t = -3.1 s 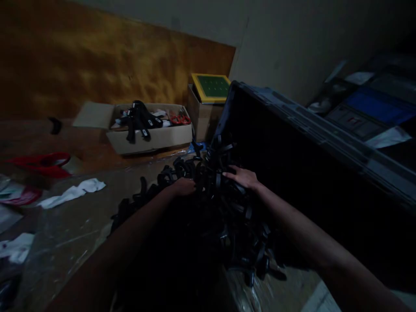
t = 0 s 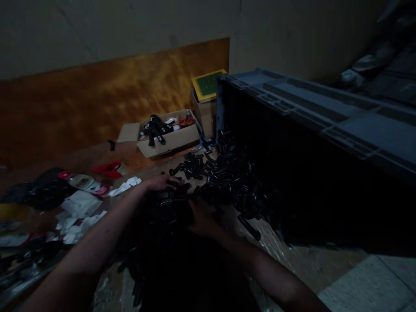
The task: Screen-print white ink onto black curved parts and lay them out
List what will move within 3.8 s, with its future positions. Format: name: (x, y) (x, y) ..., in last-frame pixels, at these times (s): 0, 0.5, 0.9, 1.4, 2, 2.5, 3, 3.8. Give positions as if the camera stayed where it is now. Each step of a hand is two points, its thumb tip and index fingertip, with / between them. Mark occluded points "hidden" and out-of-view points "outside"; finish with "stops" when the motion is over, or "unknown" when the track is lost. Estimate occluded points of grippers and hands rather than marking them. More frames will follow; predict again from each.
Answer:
right hand: (180, 231)/(184, 199) outside outside/(183, 303) (200, 288)/(194, 285) outside outside outside outside/(53, 311)

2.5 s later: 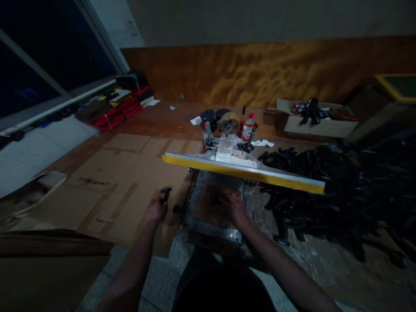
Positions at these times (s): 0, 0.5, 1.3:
aluminium screen-printing frame with yellow edge: (239, 171) (239, 171) (223, 202)
black curved handle: (165, 195) (164, 185) (159, 196)
left hand: (165, 202)/(163, 199) (167, 182)/(168, 180) (190, 186)/(196, 186)
right hand: (224, 203)/(217, 200) (219, 203)/(216, 198) (257, 187)/(255, 186)

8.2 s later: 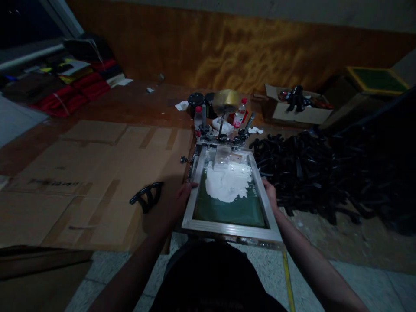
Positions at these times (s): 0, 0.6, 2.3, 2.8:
aluminium screen-printing frame with yellow edge: (229, 192) (224, 192) (252, 154) (252, 154)
left hand: (190, 186)/(197, 185) (196, 197)/(196, 189) unknown
right hand: (256, 179)/(257, 177) (224, 189)/(221, 188) (262, 176)/(256, 175) (226, 193)/(218, 189)

